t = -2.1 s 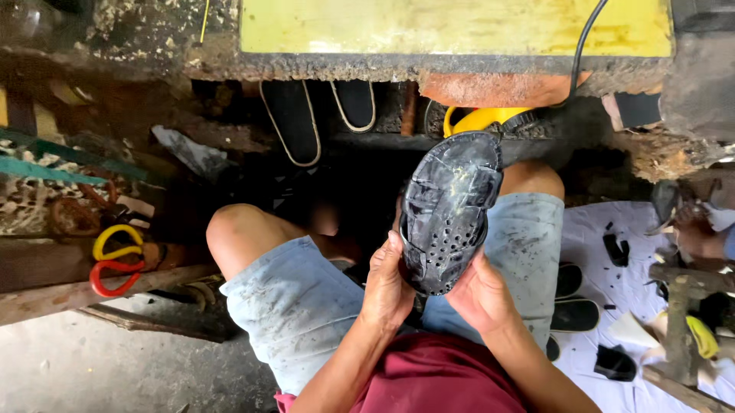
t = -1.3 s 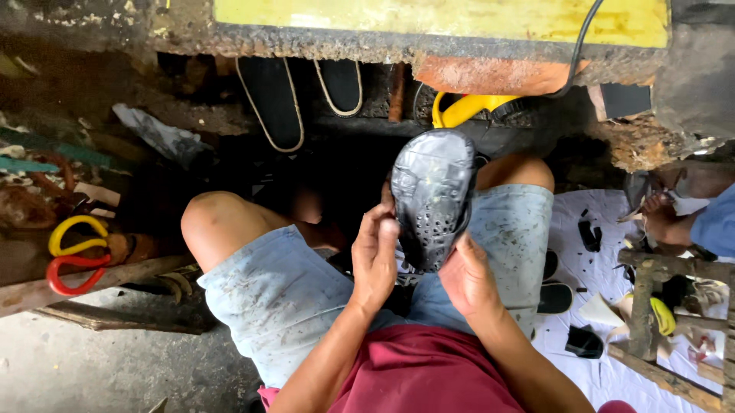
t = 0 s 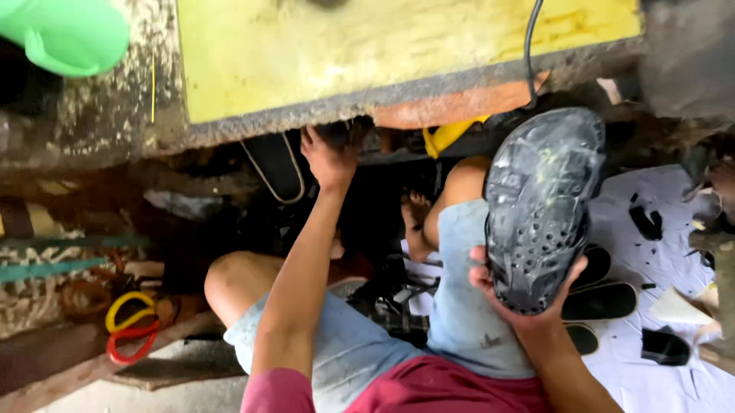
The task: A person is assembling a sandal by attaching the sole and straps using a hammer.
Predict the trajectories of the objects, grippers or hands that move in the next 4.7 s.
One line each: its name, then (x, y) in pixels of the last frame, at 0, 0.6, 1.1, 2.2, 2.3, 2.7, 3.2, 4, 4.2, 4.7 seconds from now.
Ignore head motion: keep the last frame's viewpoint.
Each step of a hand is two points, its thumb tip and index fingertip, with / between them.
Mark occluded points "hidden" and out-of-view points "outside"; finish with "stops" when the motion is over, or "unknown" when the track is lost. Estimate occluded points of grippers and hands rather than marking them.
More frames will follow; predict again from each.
black cross-strap sandal upper with footbed: (542, 209) (552, 201) (534, 243) (446, 346) (449, 345) (444, 349) (447, 347) (455, 369) stops
black sole with woven beige trim: (335, 134) (334, 238) (424, 339) (378, 305) (379, 302) (376, 311) (382, 309) (390, 327) (395, 330) (390, 333)
left hand: (357, 132)/(307, 124) (304, 259)/(341, 229) (415, 401)/(353, 303) (342, 343)/(353, 288) (344, 354)/(346, 293) (374, 358)/(351, 300) (383, 359)/(358, 301) (377, 388)/(349, 333) (380, 390)/(353, 338) (382, 375)/(346, 347)
right hand: (586, 265)/(493, 235) (567, 268)/(512, 247) (591, 304)/(492, 294) (480, 408)/(503, 391) (481, 406)/(511, 393) (490, 409)/(507, 397) (487, 411)/(505, 391) outside/(489, 389) (490, 412)/(494, 382) (497, 408)/(497, 365)

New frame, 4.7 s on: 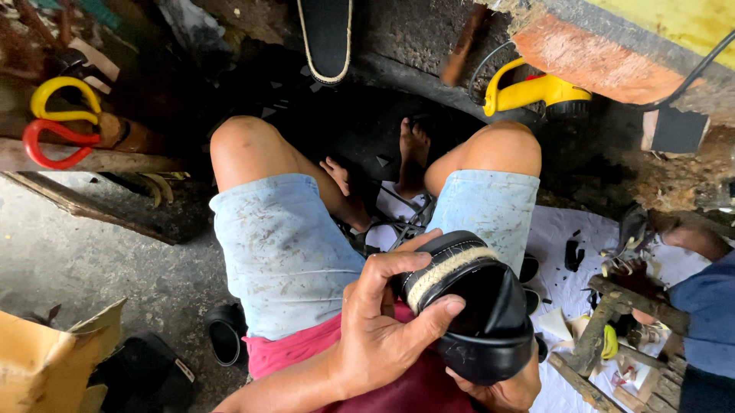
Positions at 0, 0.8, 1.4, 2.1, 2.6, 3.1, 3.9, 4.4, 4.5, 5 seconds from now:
black cross-strap sandal upper with footbed: (482, 321) (472, 321) (478, 327) (456, 316) (468, 278) (443, 329) (498, 286) (510, 314) stops
black sole with woven beige trim: (442, 264) (432, 259) (436, 268) (410, 254) (415, 240) (408, 271) (452, 263) (475, 262) (477, 265) (478, 271)
left hand: (457, 302)/(424, 261) (394, 301)/(426, 248) (455, 312)/(431, 242) (412, 282)/(398, 231) (450, 238)/(426, 193) (401, 304)/(363, 265) (426, 311)/(454, 235) (472, 211)/(511, 225) (477, 213)/(513, 229) (480, 223)/(514, 246)
right hand: (470, 359)/(482, 325) (454, 369)/(467, 348) (452, 369)/(468, 340) (447, 364)/(466, 339) (454, 336)/(473, 318) (452, 373)/(465, 337) (507, 304)/(564, 213) (469, 323)/(546, 277) (467, 324)/(543, 278) (460, 318)/(530, 275)

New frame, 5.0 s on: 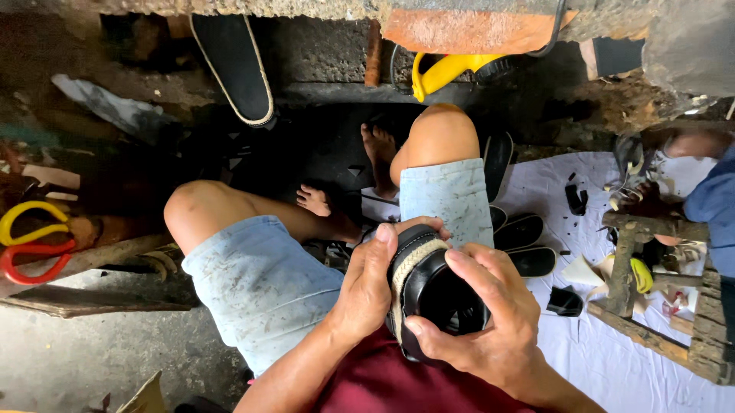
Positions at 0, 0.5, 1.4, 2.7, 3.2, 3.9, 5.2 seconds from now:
black cross-strap sandal upper with footbed: (444, 301) (442, 303) (427, 317) (402, 343) (407, 346) (419, 289) (419, 279)
black sole with woven beige trim: (408, 266) (408, 262) (401, 279) (416, 311) (415, 314) (417, 257) (416, 259)
left hand: (385, 225)/(442, 231) (383, 225)/(441, 229) (362, 260)/(428, 240) (353, 317)/(388, 293) (409, 372)/(378, 303) (412, 348)/(380, 240) (428, 288)/(416, 261)
right hand: (410, 314)/(453, 256) (408, 315)/(448, 257) (399, 339)/(448, 279) (426, 351)/(419, 332) (425, 349)/(419, 336) (492, 276)/(529, 227) (441, 271)/(432, 259)

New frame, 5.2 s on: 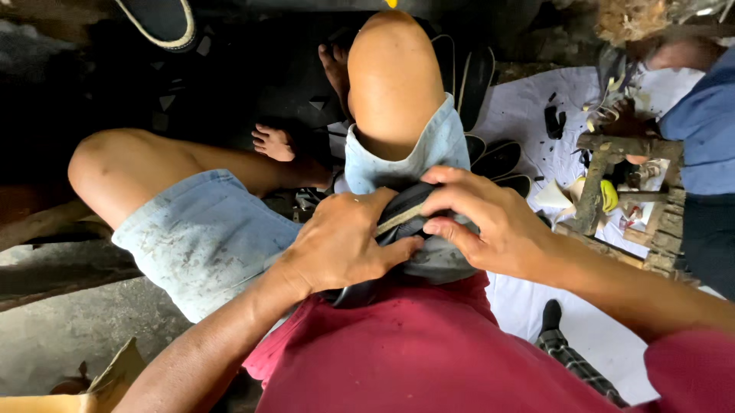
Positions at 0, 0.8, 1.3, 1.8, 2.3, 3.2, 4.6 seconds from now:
black cross-strap sandal upper with footbed: (404, 233) (379, 275) (383, 253) (407, 252) (418, 259) (373, 331) (378, 332)
black sole with woven beige trim: (400, 211) (370, 239) (375, 216) (411, 205) (422, 212) (352, 297) (362, 300)
left hand: (415, 244)/(399, 212) (312, 295)/(271, 242) (310, 282)/(318, 239) (440, 241)/(429, 182) (451, 232)/(439, 187) (362, 342)/(333, 274) (351, 355)/(330, 296)
right hand: (429, 222)/(418, 210) (420, 250)/(435, 163) (459, 218)/(465, 202) (459, 213)/(456, 205) (476, 214)/(492, 147) (395, 324)/(396, 312) (391, 327)/(395, 252)

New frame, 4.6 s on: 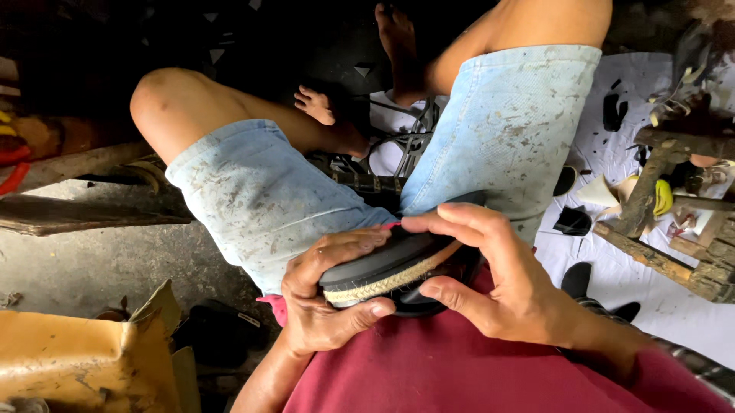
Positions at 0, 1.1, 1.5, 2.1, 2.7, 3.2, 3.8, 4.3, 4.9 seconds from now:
black cross-strap sandal upper with footbed: (416, 293) (390, 245) (386, 247) (385, 251) (381, 250) (385, 239) (376, 245) (399, 241) (395, 224)
black sole with woven beige trim: (402, 259) (380, 210) (375, 210) (383, 216) (370, 214) (375, 205) (366, 205) (389, 211) (387, 193)
left hand: (387, 310)/(370, 252) (364, 256)/(356, 192) (368, 256)/(362, 191) (363, 218)/(374, 207) (364, 248)/(364, 205) (364, 238)/(351, 189) (357, 232)/(358, 209) (342, 256)/(324, 220) (345, 236)/(320, 210)
right hand: (428, 290)/(441, 215) (409, 222)/(392, 210) (412, 213)/(387, 220) (437, 229)/(392, 235) (427, 233)/(385, 230) (408, 206)/(390, 189) (373, 241)/(373, 207) (435, 211)/(433, 154) (434, 178)/(434, 140)

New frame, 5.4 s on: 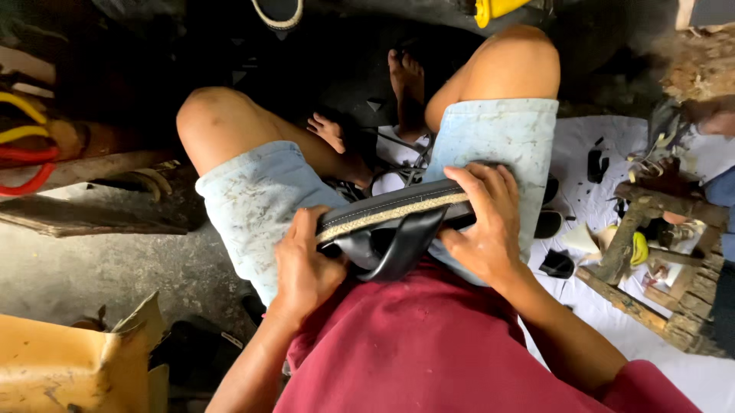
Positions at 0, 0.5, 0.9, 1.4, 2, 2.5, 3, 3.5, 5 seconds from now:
black cross-strap sandal upper with footbed: (396, 241) (431, 177) (424, 266) (420, 260) (424, 265) (404, 263) (398, 271) (401, 260) (379, 210)
black sole with woven beige trim: (396, 206) (385, 161) (423, 232) (417, 227) (419, 229) (411, 228) (393, 233) (396, 225) (370, 167)
left hand: (340, 254)/(328, 210) (388, 288)/(350, 216) (345, 290)/(357, 221) (352, 270)/(350, 223) (406, 266)/(381, 205) (398, 241)/(391, 210) (398, 250)/(386, 230) (397, 252)/(374, 209) (336, 232)/(323, 200)
right hand: (441, 223)/(448, 169) (497, 271)/(473, 209) (467, 228)/(487, 182) (445, 220)/(472, 178) (487, 275)/(466, 250) (419, 252)/(423, 254) (404, 242)/(417, 251) (401, 239)/(408, 242) (432, 174)/(425, 116)

